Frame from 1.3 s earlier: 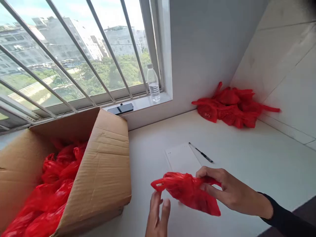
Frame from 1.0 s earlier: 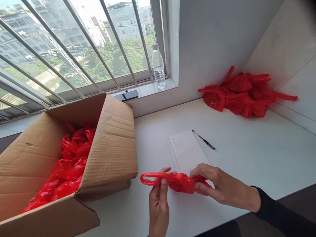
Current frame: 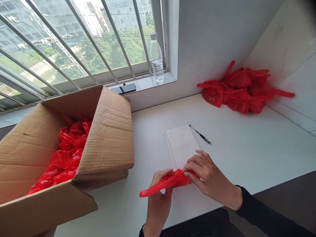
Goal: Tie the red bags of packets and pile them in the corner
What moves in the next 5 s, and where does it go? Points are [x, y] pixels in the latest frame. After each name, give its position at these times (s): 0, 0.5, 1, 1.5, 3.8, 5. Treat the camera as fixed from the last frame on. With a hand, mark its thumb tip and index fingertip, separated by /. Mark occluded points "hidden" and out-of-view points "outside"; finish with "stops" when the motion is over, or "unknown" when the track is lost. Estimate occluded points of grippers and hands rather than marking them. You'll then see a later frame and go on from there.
red plastic bag of packets: [177, 179] [181, 181] [183, 184] [184, 179] [184, 195] [179, 198]
left hand: [170, 180]/[172, 172] [171, 181]/[174, 177] [174, 181]/[176, 178] [165, 181]/[165, 175] [195, 192]/[198, 201] [172, 184]/[177, 179]
right hand: [189, 171]/[186, 172] [190, 171]/[191, 172] [190, 174]/[190, 173] [200, 167]/[203, 168] [186, 176]/[177, 162] [178, 174]/[172, 179]

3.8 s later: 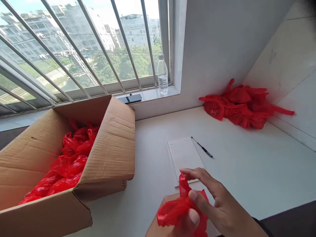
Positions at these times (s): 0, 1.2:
red plastic bag of packets: [188, 212] [181, 216]
left hand: [199, 210]/[202, 221] [174, 199]/[180, 194]
right hand: [190, 191]/[180, 175] [180, 188]/[174, 194]

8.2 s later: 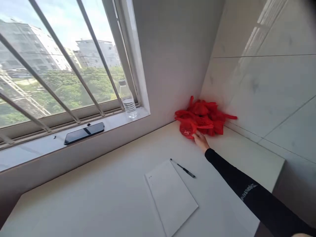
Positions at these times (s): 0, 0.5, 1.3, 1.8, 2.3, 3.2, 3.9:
red plastic bag of packets: [191, 130] [195, 139] outside outside outside outside outside

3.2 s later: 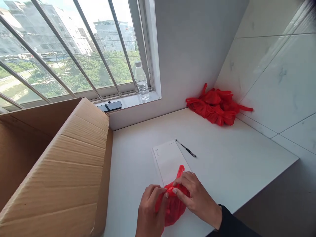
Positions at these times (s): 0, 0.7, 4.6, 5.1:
red plastic bag of packets: [173, 203] [171, 204] [169, 223] [168, 223]
left hand: [166, 193]/[169, 196] [160, 193]/[163, 192] [148, 216]/[149, 211] [149, 215]/[151, 212]
right hand: [175, 189]/[175, 190] [185, 179]/[185, 183] [173, 208]/[169, 216] [172, 202]/[173, 209]

